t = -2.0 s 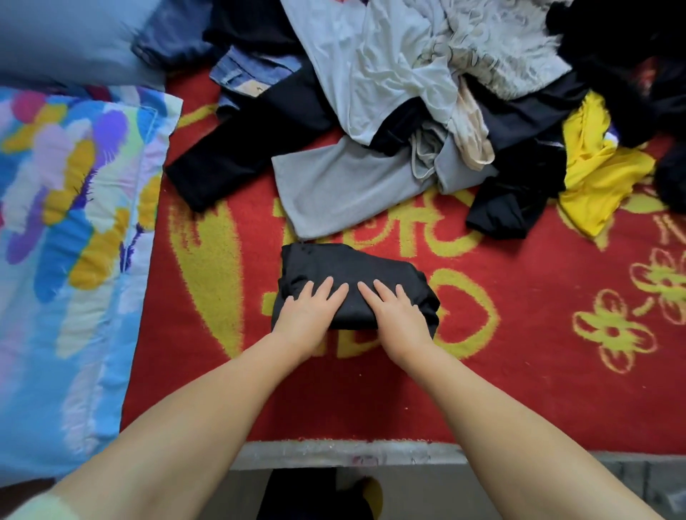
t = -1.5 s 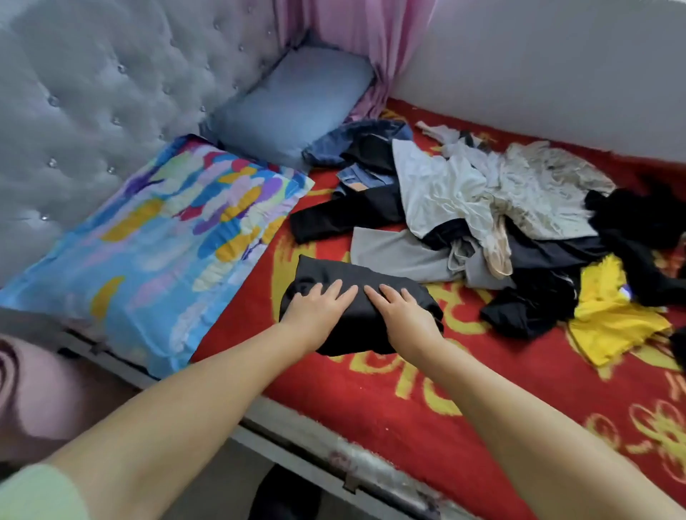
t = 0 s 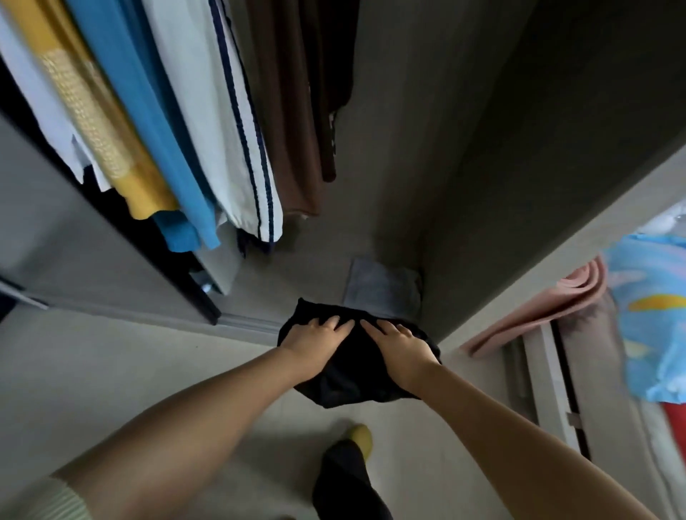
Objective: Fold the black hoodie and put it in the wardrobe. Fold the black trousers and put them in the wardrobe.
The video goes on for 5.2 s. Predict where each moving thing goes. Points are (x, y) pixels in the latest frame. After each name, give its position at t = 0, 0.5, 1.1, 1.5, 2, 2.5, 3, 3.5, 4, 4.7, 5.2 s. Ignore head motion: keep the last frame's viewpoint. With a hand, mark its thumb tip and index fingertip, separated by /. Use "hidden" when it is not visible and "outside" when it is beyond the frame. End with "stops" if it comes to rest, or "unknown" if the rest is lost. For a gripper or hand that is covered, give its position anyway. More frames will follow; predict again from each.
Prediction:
black hoodie: (357, 356) (374, 285) (385, 287) (387, 289) (387, 289) (387, 289) (387, 289) hidden hidden hidden hidden
left hand: (323, 344)/(351, 314) (361, 273)/(374, 259) (367, 306)/(387, 289) (370, 310)/(384, 290) (385, 268)/(386, 268) (393, 218)/(388, 224) (477, 244)/(472, 256) outside unknown
right hand: (388, 352)/(363, 312) (392, 280)/(380, 259) (398, 310)/(389, 288) (394, 314)/(390, 292) (413, 281)/(411, 278) (443, 255)/(437, 254) (528, 314)/(522, 312) outside unknown

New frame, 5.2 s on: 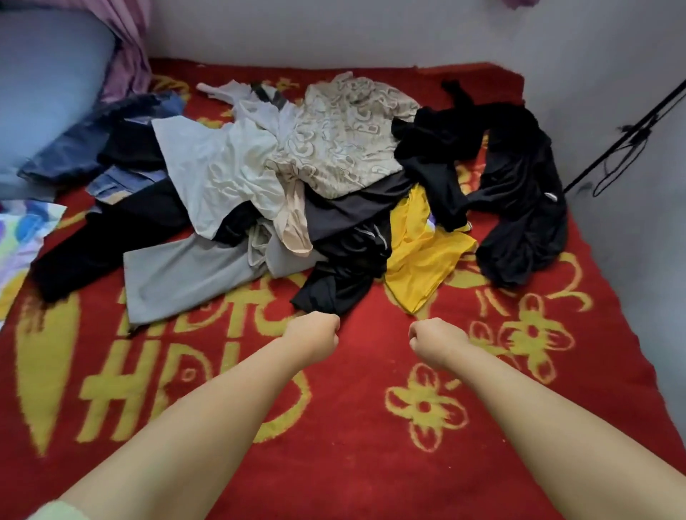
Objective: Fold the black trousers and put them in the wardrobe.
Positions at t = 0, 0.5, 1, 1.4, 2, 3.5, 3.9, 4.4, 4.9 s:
black long-sleeved garment with white label: (341, 273) (341, 273) (351, 268) (331, 309) (295, 270) (377, 282) (332, 268) (245, 302) (324, 230)
left hand: (332, 327)/(333, 325) (319, 308)/(326, 291) (305, 318)/(302, 322) (267, 334)/(266, 342) (165, 129)/(185, 94) (275, 114)/(306, 159) outside/(216, 8) outside outside
right hand: (416, 331)/(413, 337) (349, 304)/(340, 284) (340, 296)/(345, 302) (297, 370)/(304, 343) (345, 205)/(340, 232) outside (458, 68)/(468, 51) (298, 137)/(305, 186) (424, 15)/outside

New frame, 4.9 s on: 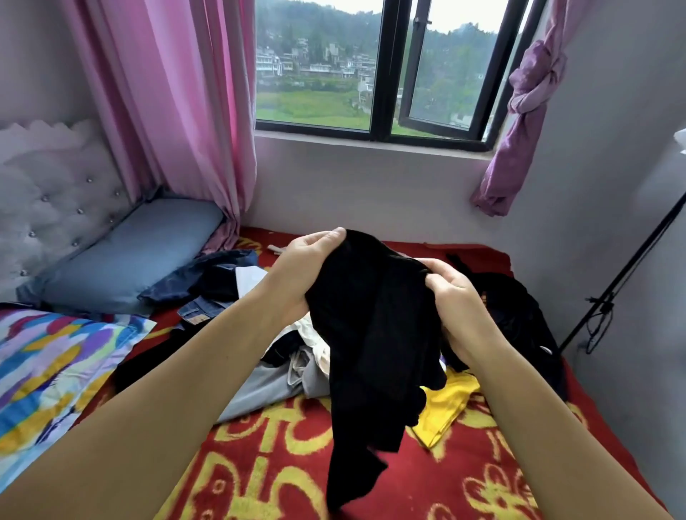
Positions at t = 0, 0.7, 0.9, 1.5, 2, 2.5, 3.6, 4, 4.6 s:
black long-sleeved garment with white label: (375, 343) (344, 355) (348, 346) (382, 317) (398, 371) (351, 388) (348, 344) (357, 354) (346, 369)
left hand: (348, 232)/(365, 247) (294, 268)/(295, 265) (273, 263)/(270, 266) (335, 269)/(338, 232) (383, 277)/(387, 277) (364, 249)/(378, 250) (347, 205)/(358, 213) (237, 219)/(245, 219) (298, 250)/(307, 250)
right hand: (418, 269)/(397, 259) (478, 260)/(455, 258) (508, 249)/(483, 255) (447, 191)/(426, 156) (415, 228)/(417, 220) (383, 301)/(374, 293) (410, 347)/(405, 354) (425, 293)/(415, 295) (413, 233)/(406, 257)

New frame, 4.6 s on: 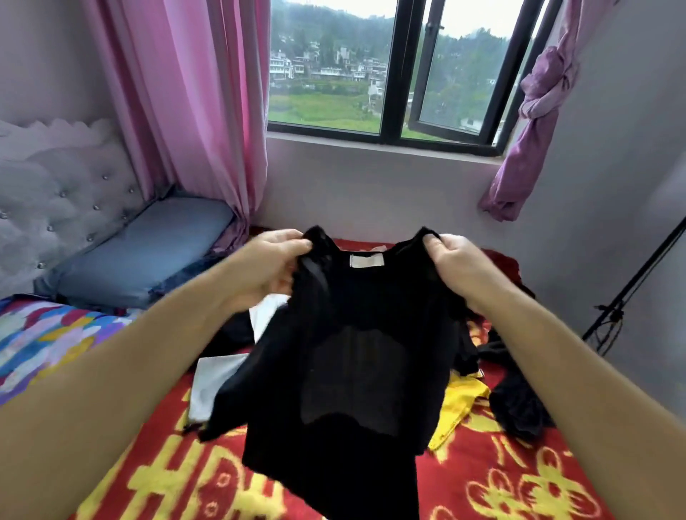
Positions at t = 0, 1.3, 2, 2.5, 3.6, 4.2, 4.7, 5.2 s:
black long-sleeved garment with white label: (354, 365) (326, 318) (334, 293) (326, 329) (389, 385) outside (343, 498) (348, 464)
left hand: (310, 247)/(319, 248) (367, 193)/(362, 203) (375, 159)/(358, 178) (367, 175)/(351, 194) (320, 373)/(322, 365) outside outside outside
right hand: (422, 233)/(415, 257) (363, 328)/(358, 333) (377, 330)/(374, 336) (354, 327)/(349, 320) (465, 402)/(462, 398) outside/(461, 509) outside outside

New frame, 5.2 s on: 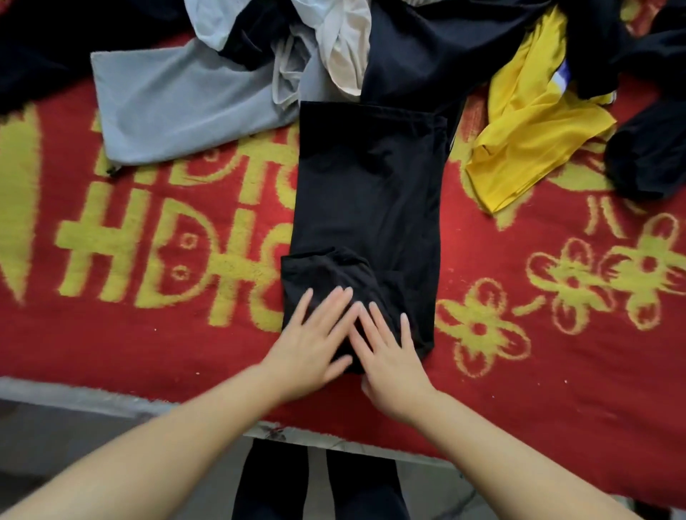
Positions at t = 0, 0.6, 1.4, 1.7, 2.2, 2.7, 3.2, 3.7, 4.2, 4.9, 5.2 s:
black long-sleeved garment with white label: (367, 236) (362, 315) (368, 263) (366, 265) (366, 265) (364, 257) (304, 292) outside hidden outside outside
left hand: (347, 355)/(348, 302) (286, 392)/(329, 395) (361, 257)/(352, 222) (314, 243)/(296, 207) (323, 303)/(310, 264) (330, 298)/(357, 260) (258, 285)/(287, 230) outside unknown
right hand: (366, 370)/(348, 313) (410, 415)/(358, 408) (374, 257)/(380, 224) (426, 253)/(436, 223) (391, 304)/(400, 268) (399, 308)/(369, 260) (357, 263)/(302, 229) outside unknown

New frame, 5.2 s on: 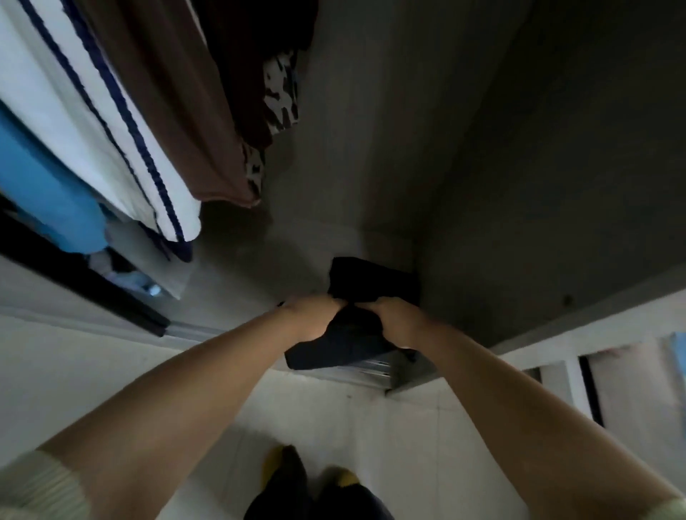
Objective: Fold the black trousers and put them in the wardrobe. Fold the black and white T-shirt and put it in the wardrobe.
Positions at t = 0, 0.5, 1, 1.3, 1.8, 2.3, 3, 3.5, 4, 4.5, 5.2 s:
black long-sleeved garment with white label: (345, 339) (375, 286) (376, 288) (376, 288) (376, 288) (376, 288) hidden hidden hidden hidden hidden
left hand: (330, 311)/(345, 308) (374, 273)/(383, 247) (354, 320)/(376, 299) (362, 287)/(376, 266) (369, 225)/(376, 224) (660, 388)/(639, 382) unknown
right hand: (376, 320)/(350, 301) (395, 269)/(393, 247) (393, 324)/(386, 296) (399, 297)/(398, 268) (408, 250)/(409, 240) outside unknown

